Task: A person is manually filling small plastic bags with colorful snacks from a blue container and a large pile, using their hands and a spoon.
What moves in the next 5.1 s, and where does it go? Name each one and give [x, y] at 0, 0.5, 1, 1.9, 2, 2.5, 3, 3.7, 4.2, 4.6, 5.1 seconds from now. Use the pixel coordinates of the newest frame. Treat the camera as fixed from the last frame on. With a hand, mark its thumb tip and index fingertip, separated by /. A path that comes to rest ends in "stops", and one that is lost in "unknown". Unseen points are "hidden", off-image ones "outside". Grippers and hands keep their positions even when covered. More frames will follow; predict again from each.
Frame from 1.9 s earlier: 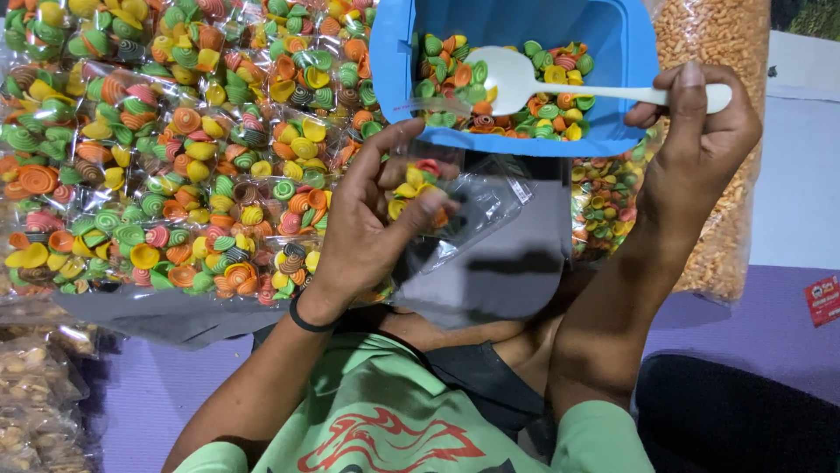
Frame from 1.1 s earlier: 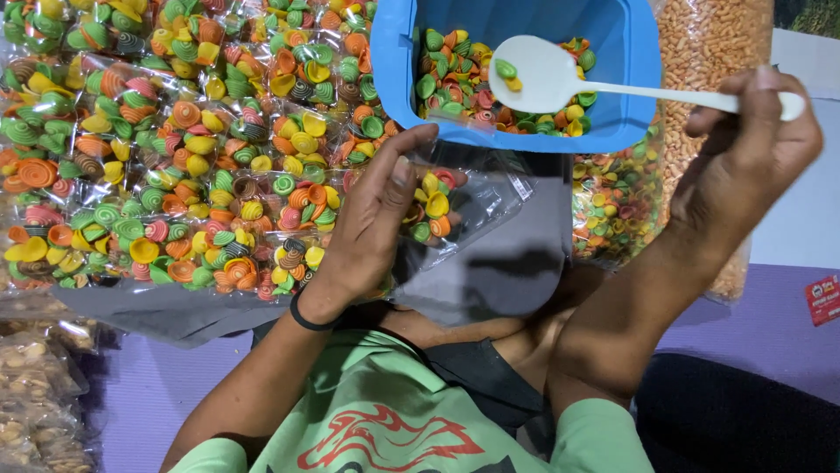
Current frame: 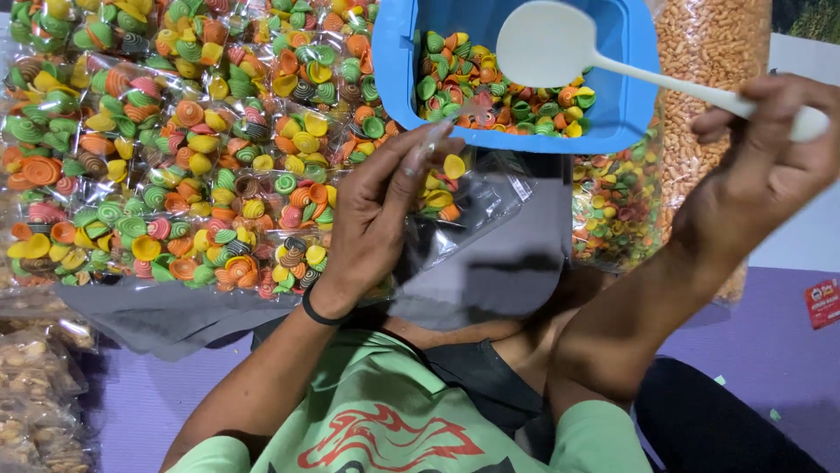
white plastic spoon: [637, 74] [568, 79] [562, 88] [605, 91] [624, 93] [586, 138] [614, 93] [556, 102] stops
small clear bag of colorful snacks: [441, 184] [426, 179] [420, 177] [422, 185] [427, 187] [440, 191] [420, 159] [438, 181] stops
left hand: [424, 159]/[444, 121] [455, 196]/[439, 132] [409, 150]/[422, 118] [455, 204]/[429, 122] [462, 213]/[439, 128] [471, 214]/[451, 130] [430, 163]/[430, 125] [459, 188]/[452, 134] [474, 205]/[464, 151] [465, 197]/[454, 137] [428, 145]/[442, 135]
right hand: [785, 96]/[758, 92] [644, 61]/[629, 73] [641, 68]/[624, 80] [738, 78]/[722, 86] [777, 88]/[765, 89] [770, 162]/[738, 150] [719, 79]/[706, 88] [601, 130]/[607, 109] [504, 159]/[503, 153] [473, 168]/[476, 152] [469, 152]/[471, 144]

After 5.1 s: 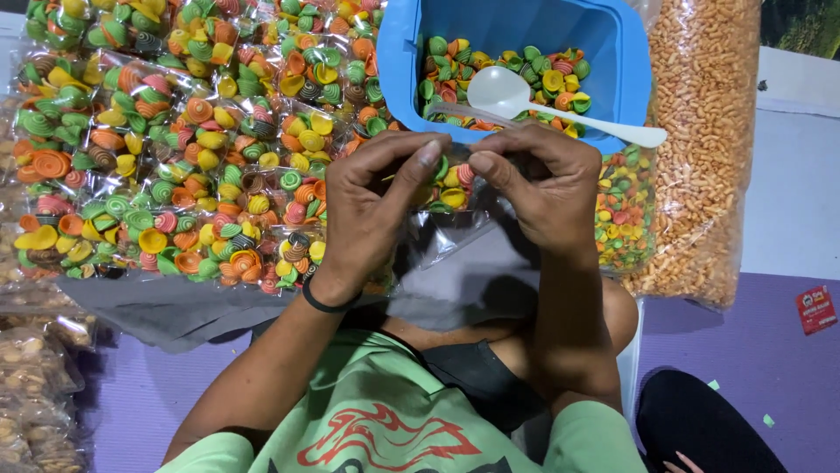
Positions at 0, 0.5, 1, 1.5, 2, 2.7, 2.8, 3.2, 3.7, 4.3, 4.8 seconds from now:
small clear bag of colorful snacks: [450, 183] [441, 186] [435, 185] [440, 190] [434, 168] [162, 152] [82, 160] hidden hidden hidden hidden
small empty clear plastic bag: hidden hidden hidden hidden hidden [475, 211] [475, 211] [475, 211] [484, 204] [510, 199] [524, 204]
left hand: [435, 148]/[448, 139] [423, 157]/[438, 135] [415, 152]/[434, 135] [401, 163]/[429, 164] [428, 192]/[417, 147] [181, 165]/[145, 142] [107, 176]/[73, 149] [206, 177]/[183, 159] [364, 197]/[350, 184] [485, 221]/[482, 198] [515, 217]/[529, 160]
right hand: [474, 156]/[476, 148] [471, 170]/[471, 150] [468, 168]/[479, 156] [474, 173]/[469, 177] [479, 175]/[477, 154] [580, 127]/[593, 110] [602, 135]/[609, 112] [529, 249]/[535, 211] [526, 195]/[554, 192] [559, 196]/[566, 187] [575, 206]/[573, 194]

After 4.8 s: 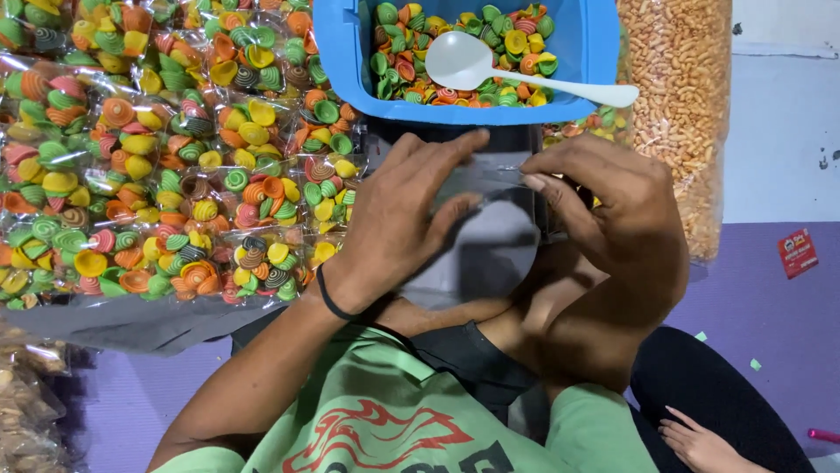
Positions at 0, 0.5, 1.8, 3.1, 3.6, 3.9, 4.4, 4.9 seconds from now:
white plastic spoon: [525, 79] [525, 79] [487, 47] [529, 69] [614, 73] [604, 98] [585, 109] [575, 112]
small empty clear plastic bag: [483, 184] [489, 171] [350, 117] [376, 137] [407, 140] [408, 154] [414, 167] [433, 184]
left hand: [474, 200]/[479, 137] [453, 191]/[447, 134] [328, 134]/[325, 121] [338, 120]/[333, 99] [361, 125]/[358, 104] [374, 134]/[377, 113] [372, 132]/[383, 124] [410, 183]/[408, 128]
right hand: [534, 182]/[531, 168] [616, 129]/[618, 121] [534, 72]/[524, 57] [624, 46]/[609, 44] [748, 66]/[733, 57] [749, 78]/[724, 71] [722, 89]/[707, 80] [717, 91]/[694, 85]

